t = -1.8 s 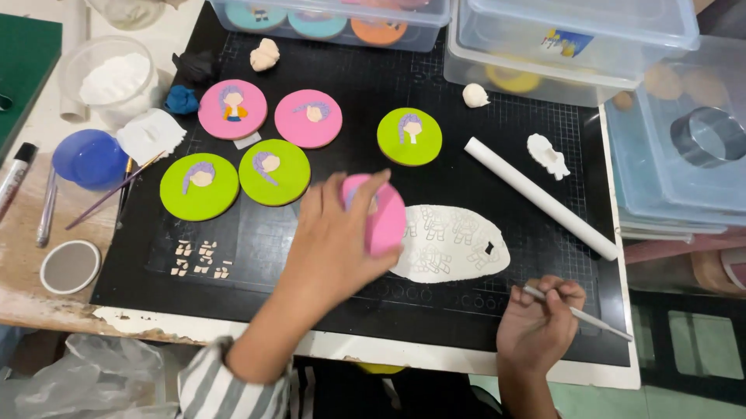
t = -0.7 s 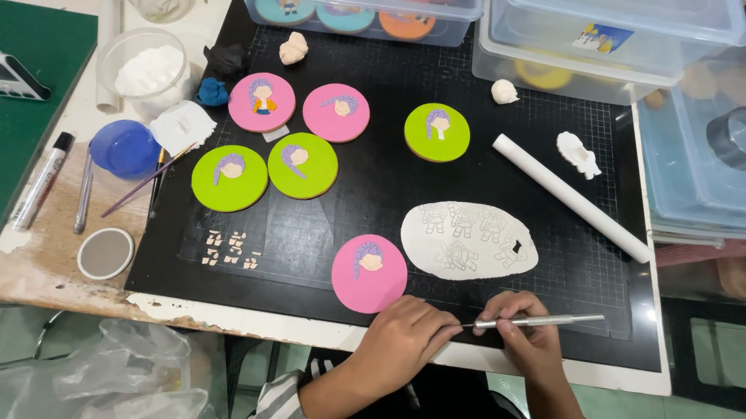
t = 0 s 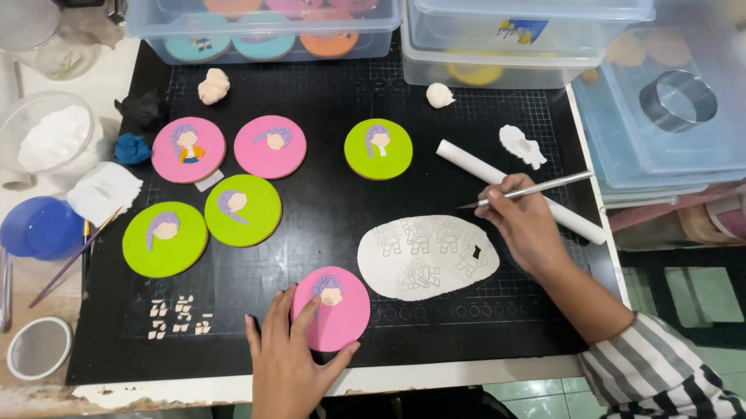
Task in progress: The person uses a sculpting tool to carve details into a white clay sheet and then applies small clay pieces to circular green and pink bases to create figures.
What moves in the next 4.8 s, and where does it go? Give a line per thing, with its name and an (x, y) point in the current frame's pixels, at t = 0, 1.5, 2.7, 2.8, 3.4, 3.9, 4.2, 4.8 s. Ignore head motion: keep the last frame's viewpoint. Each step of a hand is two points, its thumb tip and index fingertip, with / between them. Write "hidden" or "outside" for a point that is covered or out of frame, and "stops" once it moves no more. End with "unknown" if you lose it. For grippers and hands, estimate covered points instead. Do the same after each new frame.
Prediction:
pink round base with purple-haired figure: (331, 308) (321, 283) stops
silver craft knife: (526, 191) (505, 201) (508, 204) (508, 204) (506, 208) (500, 213) (499, 214) (494, 215)
left hand: (355, 348)/(315, 297) (351, 329)/(301, 287) (350, 328)/(300, 285) (350, 327)/(299, 286) (350, 328)/(299, 288) (347, 330)/(296, 288) (346, 323)/(295, 287) (347, 322)/(297, 286)
right hand: (492, 193)/(502, 193) (468, 212)/(483, 203) (469, 212)/(484, 203) (470, 212)/(485, 203) (469, 214)/(485, 204) (484, 210)/(471, 203) (479, 213)/(485, 204) (483, 220)/(478, 199)

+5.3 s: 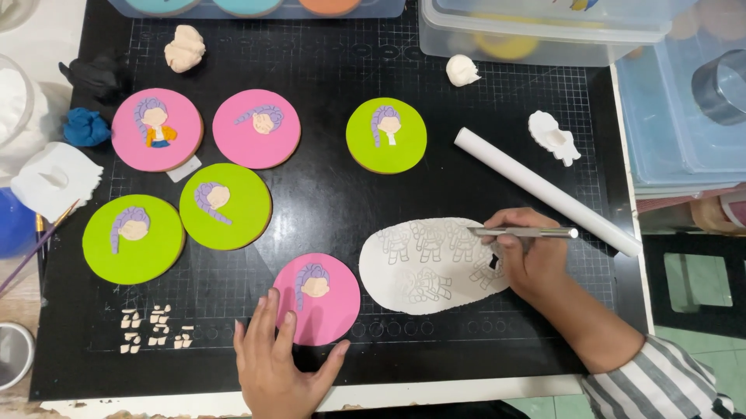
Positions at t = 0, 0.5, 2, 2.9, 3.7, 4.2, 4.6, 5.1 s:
silver craft knife: (522, 232) (522, 233) (520, 249) (558, 257) (537, 267) (535, 266) (534, 265) (541, 265)
left hand: (346, 343)/(289, 311) (346, 343)/(288, 312) (331, 353)/(301, 382) (330, 353)/(300, 383) stops
right hand: (501, 232)/(495, 224) (503, 237)/(510, 217) (508, 253)/(505, 229) (540, 258)/(545, 242) (508, 265)/(524, 259) (506, 264)/(521, 256) (507, 264)/(523, 255) (514, 260)/(531, 254)

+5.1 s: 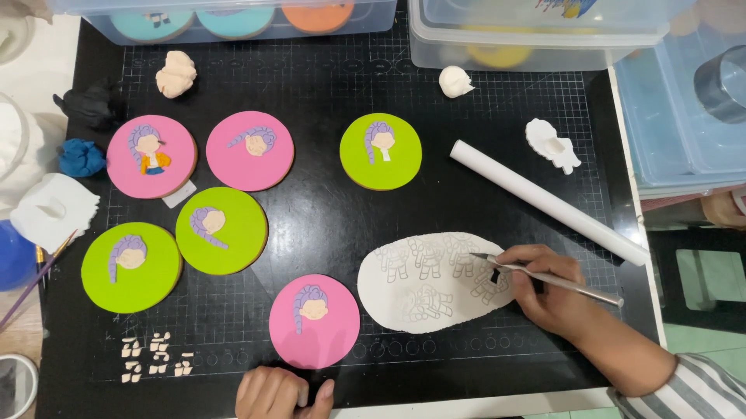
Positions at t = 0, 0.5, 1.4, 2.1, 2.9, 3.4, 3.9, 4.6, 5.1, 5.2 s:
silver craft knife: (544, 278) (547, 226) (517, 219) (514, 221) (504, 239) (500, 252) (498, 258) (496, 258) (500, 250) (499, 251)
left hand: (327, 375)/(303, 405) (326, 382)/(299, 411) (328, 389)/(300, 413) stops
right hand: (517, 273)/(534, 267) (520, 228)/(516, 228) (483, 232)/(491, 206) (481, 234)/(488, 206) (489, 245)/(474, 232) (486, 257)/(479, 232) (484, 260)/(477, 236) (486, 263)/(478, 239) (487, 255)/(478, 230) (487, 258)/(477, 230)

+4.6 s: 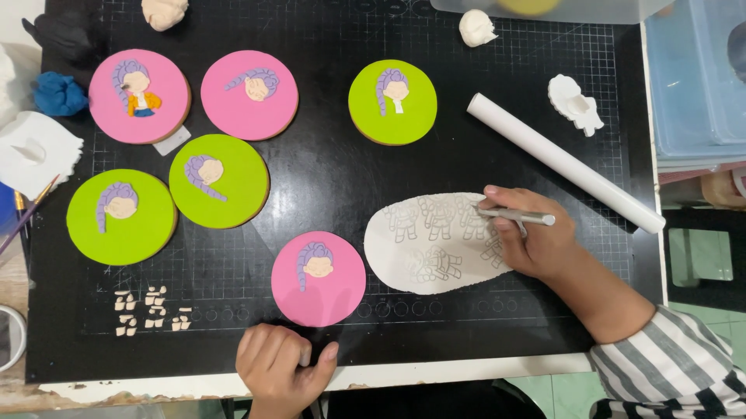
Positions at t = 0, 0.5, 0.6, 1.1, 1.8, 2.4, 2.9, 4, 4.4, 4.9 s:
silver craft knife: (513, 214) (516, 207) (515, 207) (514, 210) (514, 212) (596, 238) (566, 236) (560, 237) (555, 238) (554, 237)
left hand: (332, 343)/(302, 363) (332, 342)/(301, 364) (332, 342)/(301, 365) (331, 342)/(300, 365) (332, 343)/(301, 363) (328, 343)/(298, 367) (329, 334)/(304, 361) (329, 332)/(305, 357) (327, 336)/(303, 361) (444, 307)/(426, 295)
right hand: (501, 219)/(494, 194) (502, 212)/(494, 186) (502, 214)/(493, 186) (499, 216)/(490, 189) (501, 219)/(491, 193) (565, 236)/(555, 230) (523, 234)/(543, 225) (521, 234)/(538, 224) stops

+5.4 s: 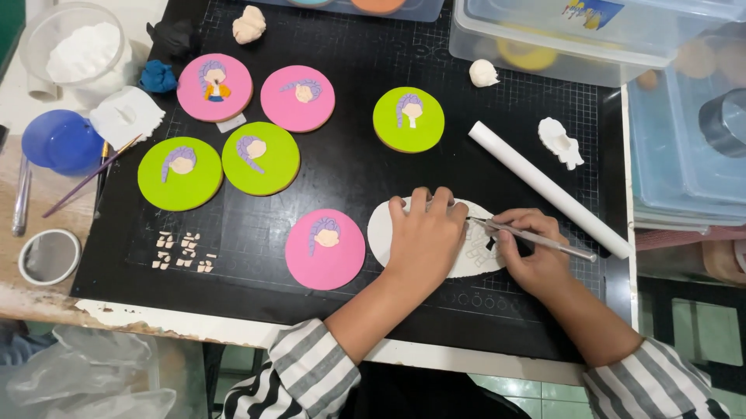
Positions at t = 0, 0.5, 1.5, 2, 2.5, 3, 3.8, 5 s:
pink round base with purple-haired figure: (325, 249) (325, 249) (332, 245) (338, 246) (335, 245) (344, 257) (342, 257) (336, 262)
silver craft knife: (532, 237) (535, 240) (549, 223) (540, 226) (546, 228) (439, 326) (392, 310) (391, 308)
small white clay shirt cutout: hidden hidden hidden (298, 273) (298, 273) (298, 273) (309, 261) (318, 257)
left hand: (456, 226)/(459, 215) (455, 224)/(467, 212) (297, 263)/(308, 263) (318, 274)/(307, 240) (328, 298)/(293, 225) (345, 302)/(306, 242) (346, 299)/(310, 277) (343, 301)/(319, 265)
right hand: (501, 228)/(517, 224) (500, 228)/(518, 223) (531, 215)/(550, 211) (523, 218)/(542, 216) (530, 221)/(550, 217) (403, 315)/(409, 317) (360, 305)/(368, 305) (358, 302)/(367, 301)

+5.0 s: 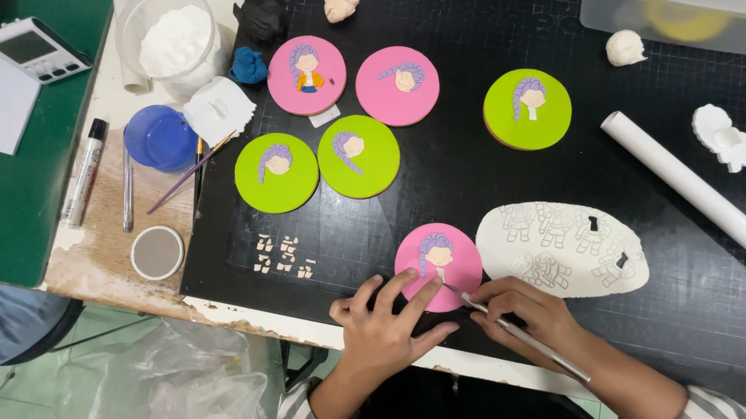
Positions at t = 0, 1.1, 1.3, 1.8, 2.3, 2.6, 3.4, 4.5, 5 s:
silver craft knife: (519, 333) (564, 358) (502, 337) (486, 329) (485, 332) (479, 332) (475, 329) (482, 337) (479, 338)
small white clay shirt cutout: (441, 275) (444, 291) (447, 285) (445, 285) (440, 283) (440, 281) (439, 277) stops
left hand: (462, 320)/(435, 279) (458, 325)/(435, 290) (459, 318)/(431, 291) (455, 319)/(439, 298) (454, 321)/(435, 296) (451, 319)/(435, 292) (452, 318)/(436, 288) (456, 318)/(430, 270) (461, 321)/(430, 271)
right hand: (475, 320)/(490, 322) (547, 355)/(514, 336) (469, 322)/(483, 325) (457, 325)/(470, 322) (454, 328)/(464, 322) (453, 330)/(457, 317) (450, 334)/(451, 311) (455, 334)/(465, 328) (448, 336)/(460, 328)

